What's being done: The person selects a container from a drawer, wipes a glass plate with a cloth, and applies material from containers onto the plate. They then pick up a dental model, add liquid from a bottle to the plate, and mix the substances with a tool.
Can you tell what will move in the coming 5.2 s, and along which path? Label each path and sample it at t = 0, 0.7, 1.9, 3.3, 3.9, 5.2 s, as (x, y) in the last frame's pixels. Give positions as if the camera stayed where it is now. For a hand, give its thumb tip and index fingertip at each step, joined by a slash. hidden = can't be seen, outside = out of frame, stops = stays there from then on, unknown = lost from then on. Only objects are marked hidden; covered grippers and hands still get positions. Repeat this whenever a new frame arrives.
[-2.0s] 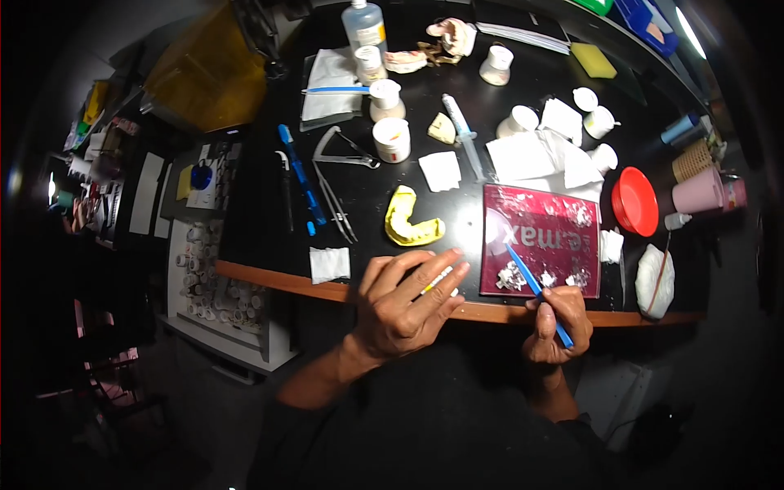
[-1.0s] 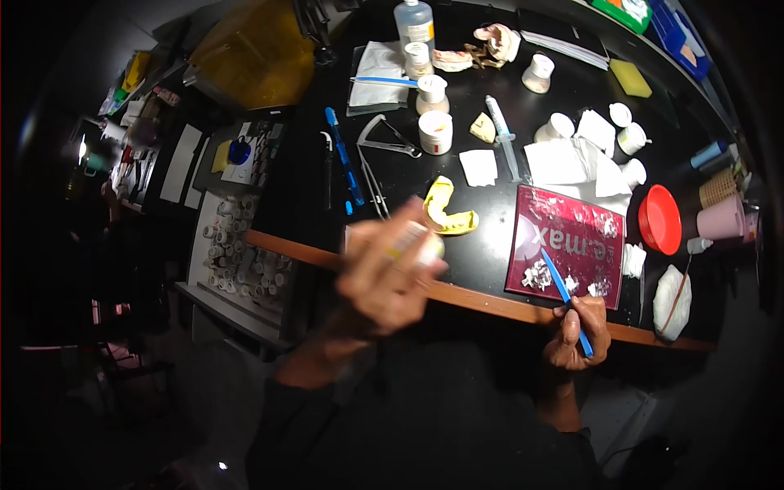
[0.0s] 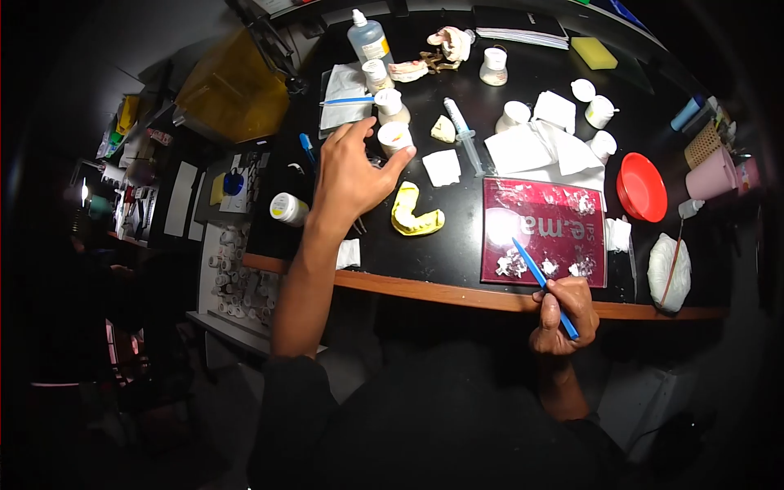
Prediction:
blue mixing spatula: (545, 288) (560, 262) (560, 263) (546, 257) (541, 267) (452, 256)
white flip-top powder jar with red and yellow label: (396, 140) (404, 253) (439, 260) (439, 260) (439, 260) (447, 270)
small folded white tissue: (349, 254) (349, 254) (407, 218) (459, 221) (434, 198) (434, 198)
left hand: (403, 151)/(374, 122) (407, 262)/(399, 204) (400, 215)/(401, 205) (450, 217)/(462, 213) (452, 285)/(440, 233) (459, 280)/(456, 242)
right hand: (551, 295)/(547, 283) (562, 283)/(557, 261) (546, 279)/(549, 264) (525, 276)/(533, 258) (530, 284)/(528, 273) (471, 286)/(465, 276)

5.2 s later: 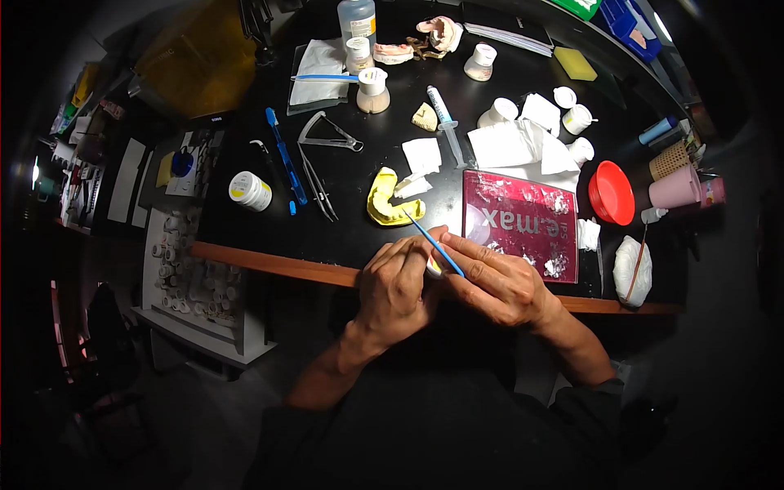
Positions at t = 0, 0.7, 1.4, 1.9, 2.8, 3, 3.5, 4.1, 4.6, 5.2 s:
blue mixing spatula: (439, 249) (446, 251) (445, 248) (448, 246) (450, 241) (455, 230) (469, 240) (441, 239) (469, 203) (564, 114)
white flip-top powder jar with red and yellow label: (435, 263) (439, 259) (439, 258) (439, 258) (443, 257) (437, 255) (449, 261) (439, 264) (450, 262) (453, 267)
left hand: (441, 274)/(444, 235) (224, 313)/(210, 308) (205, 312)/(215, 307) (209, 263)/(218, 245) (199, 303)/(196, 277) (406, 312)/(384, 253) (449, 286)/(448, 227) (445, 272)/(438, 242) (454, 271)/(453, 241) (465, 281)/(446, 219)
right hand: (459, 280)/(453, 271) (450, 275)/(450, 272) (450, 275)/(450, 268) (452, 274)/(453, 270) (451, 272)/(450, 264) (446, 270)/(451, 261) (450, 290)/(463, 272) (453, 276)/(449, 260) (450, 260)/(457, 247) (542, 136)/(548, 126)

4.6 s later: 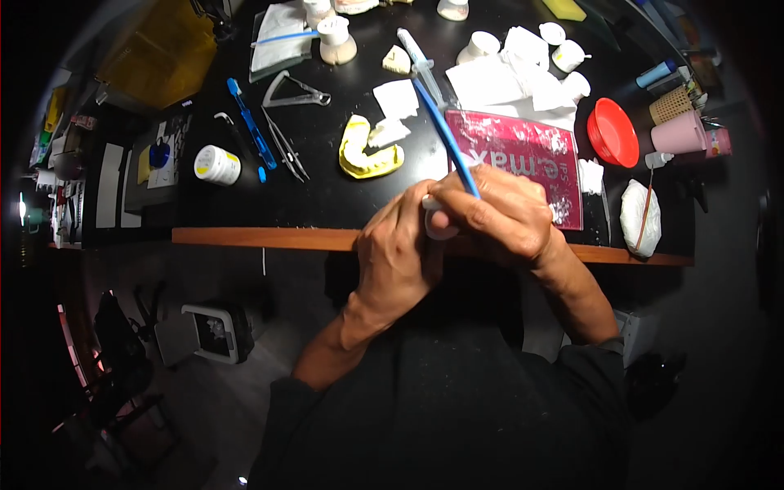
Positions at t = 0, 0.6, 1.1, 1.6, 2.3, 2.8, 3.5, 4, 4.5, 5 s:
blue mixing spatula: (448, 141) (552, 39) (543, 8) outside (571, 207) (527, 238) (505, 225) (533, 214) (513, 201) (531, 220)
flared powder bottle with white cap: (479, 48) (479, 48) (473, 36) (481, 19) stops
left hand: (442, 222)/(436, 188) (456, 232)/(426, 163) (453, 229)/(425, 166) (453, 230)/(423, 174) (448, 232)/(413, 192) (452, 225)/(424, 187) (446, 223)/(423, 184) (452, 225)/(419, 186) stops
right hand: (433, 209)/(438, 192) (528, 64)/(535, 52) (480, 23)/(493, 13) outside (575, 229)/(560, 195) (521, 235)/(527, 235) (499, 214)/(500, 222) (543, 207)/(541, 213) (501, 201)/(509, 192) (523, 218)/(529, 215)

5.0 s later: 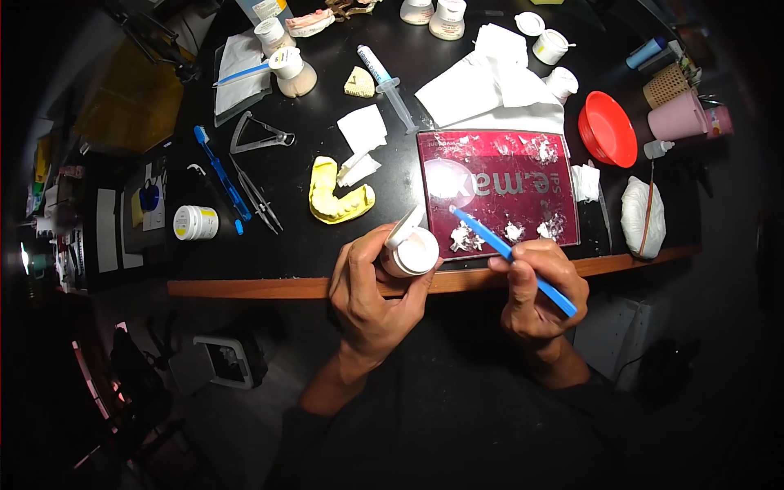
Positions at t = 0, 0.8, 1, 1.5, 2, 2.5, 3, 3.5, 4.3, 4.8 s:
blue mixing spatula: (513, 260) (485, 280) (485, 276) (515, 258) (498, 238) (505, 239) (505, 239) (496, 244) (498, 248) (499, 241)
white flip-top powder jar with red and yellow label: (413, 252) (405, 254) (406, 253) (407, 251) (405, 251) (372, 286) (291, 278) (256, 283) (306, 110) (306, 119)
left hand: (435, 261)/(389, 227) (429, 263)/(389, 230) (432, 263)/(390, 231) (436, 261)/(387, 227) (437, 262)/(374, 218) (404, 294)/(326, 251) (317, 277)/(280, 246) (278, 261)/(255, 257) (322, 121)/(300, 96) unknown
right hand: (504, 259)/(511, 254) (465, 272)/(472, 271) (464, 268)/(473, 267) (516, 248)/(515, 252) (484, 234)/(493, 229) (498, 233)/(504, 227) (497, 237)/(505, 233) (485, 242)/(494, 236) (489, 245)/(496, 243) (501, 237)/(500, 232)

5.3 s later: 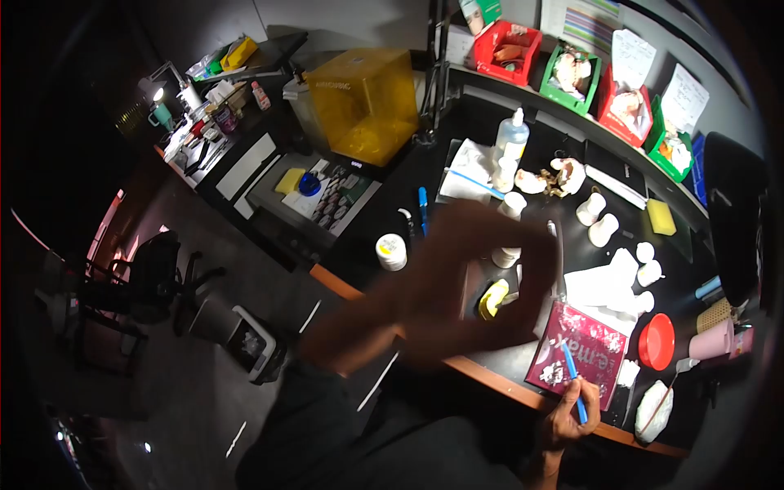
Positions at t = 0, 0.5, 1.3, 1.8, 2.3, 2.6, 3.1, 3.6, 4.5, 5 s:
left hand: (562, 324)/(539, 303) (501, 55)/(504, 52) (502, 57)/(501, 52) (496, 36)/(495, 37) (494, 45)/(510, 38) (492, 48)/(513, 38) (489, 48)/(504, 38) (489, 46)/(503, 39) (497, 51)/(499, 46) (503, 54)/(503, 47)

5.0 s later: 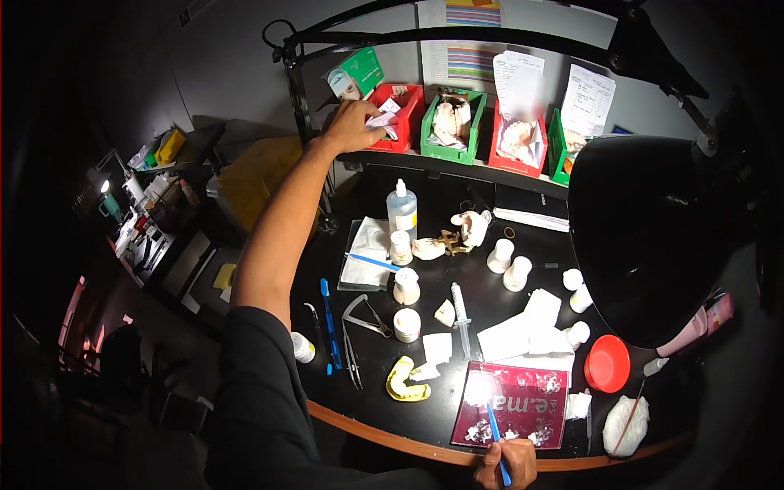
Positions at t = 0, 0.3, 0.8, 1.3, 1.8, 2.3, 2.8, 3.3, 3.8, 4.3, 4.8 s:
small translucent dropper bottle: (655, 366) (655, 366) (655, 366) (655, 366) (655, 366) (655, 366) (655, 366) (655, 366) (609, 385) (536, 405) (433, 414)
left hand: (378, 125)/(379, 117) (377, 117)/(377, 117) (371, 126)/(373, 123) (386, 153)/(382, 144) (562, 337)/(559, 323) (430, 205)/(422, 201) (426, 207)/(395, 183) (474, 251)/(467, 239) (655, 375)/(660, 351) (653, 380)/(670, 356) (443, 428)/(440, 403)

